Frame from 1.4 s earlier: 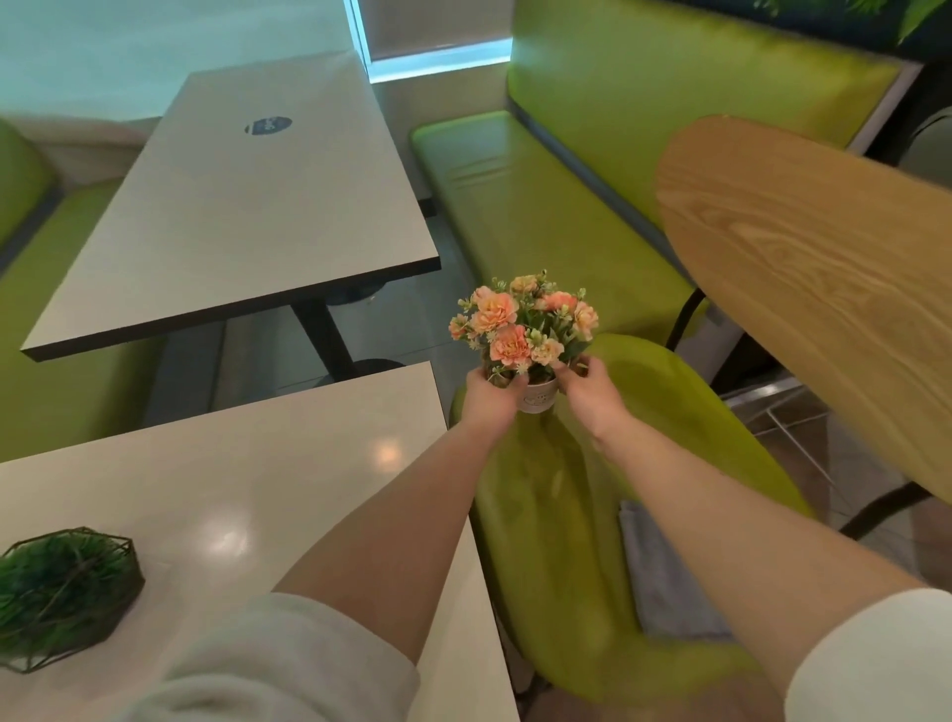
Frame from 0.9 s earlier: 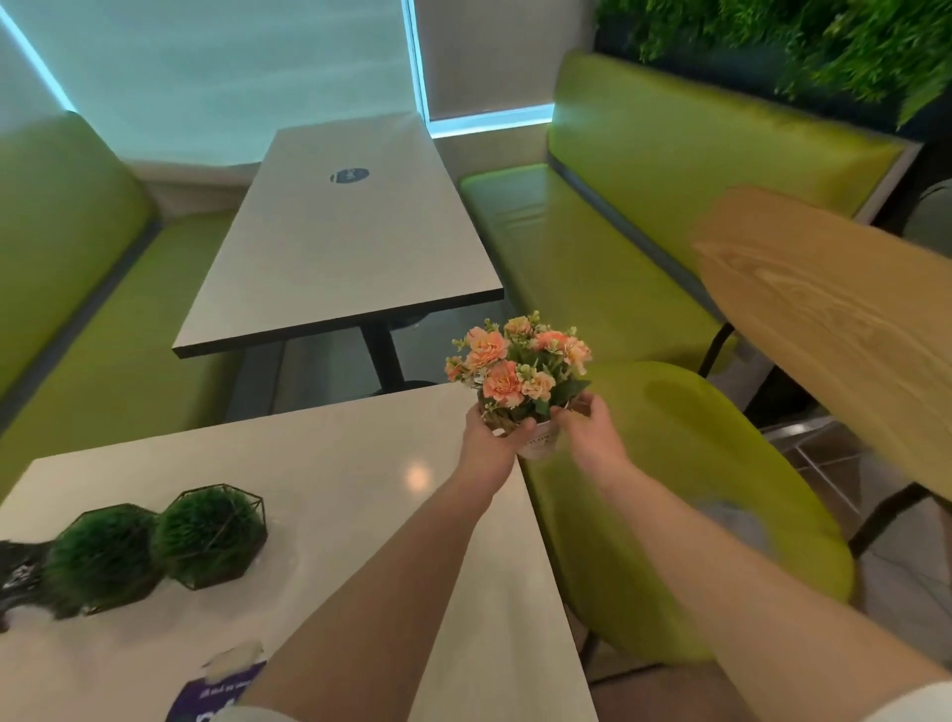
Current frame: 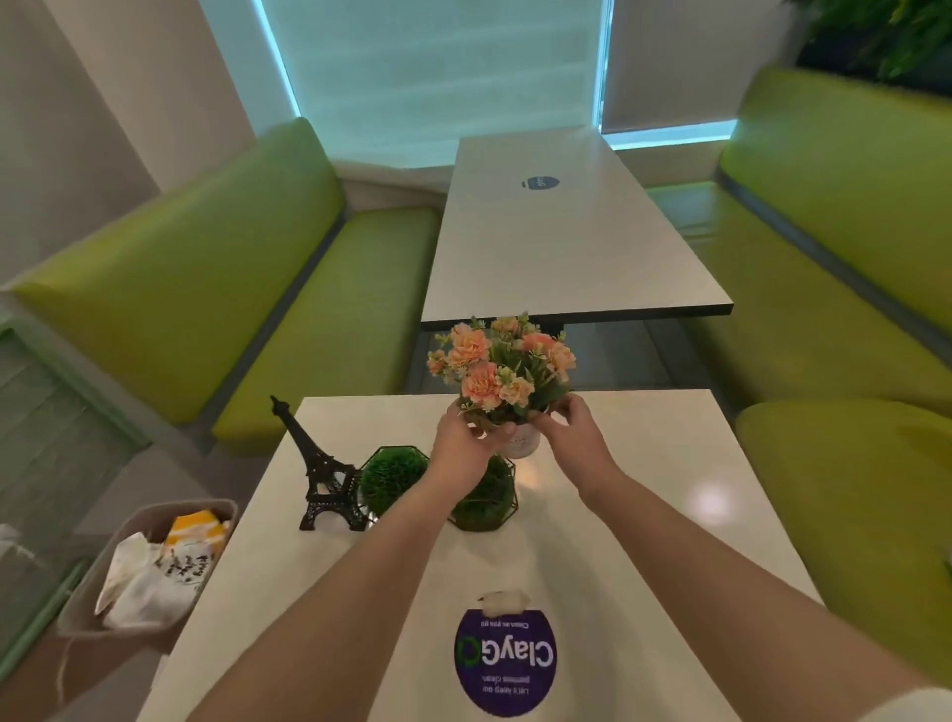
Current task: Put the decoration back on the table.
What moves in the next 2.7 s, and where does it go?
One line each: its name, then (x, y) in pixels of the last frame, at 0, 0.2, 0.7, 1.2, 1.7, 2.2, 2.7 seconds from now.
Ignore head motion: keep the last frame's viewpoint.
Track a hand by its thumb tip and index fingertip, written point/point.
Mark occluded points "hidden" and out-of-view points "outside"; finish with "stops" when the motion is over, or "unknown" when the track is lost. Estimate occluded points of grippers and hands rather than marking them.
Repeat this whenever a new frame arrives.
small pot of peach flowers: (503, 383) (460, 367) (425, 392) (430, 405) stops
left hand: (518, 424)/(489, 400) (470, 409)/(450, 393) (437, 425)/(412, 418) (435, 434)/(411, 421) (431, 435)/(398, 409) (428, 434)/(400, 407) (419, 470)/(383, 435)
right hand: (531, 405)/(551, 388) (479, 392)/(504, 374) (439, 414)/(464, 408) (442, 425)/(465, 429) (447, 426)/(472, 419) (449, 430)/(474, 425) (435, 490)/(471, 441)

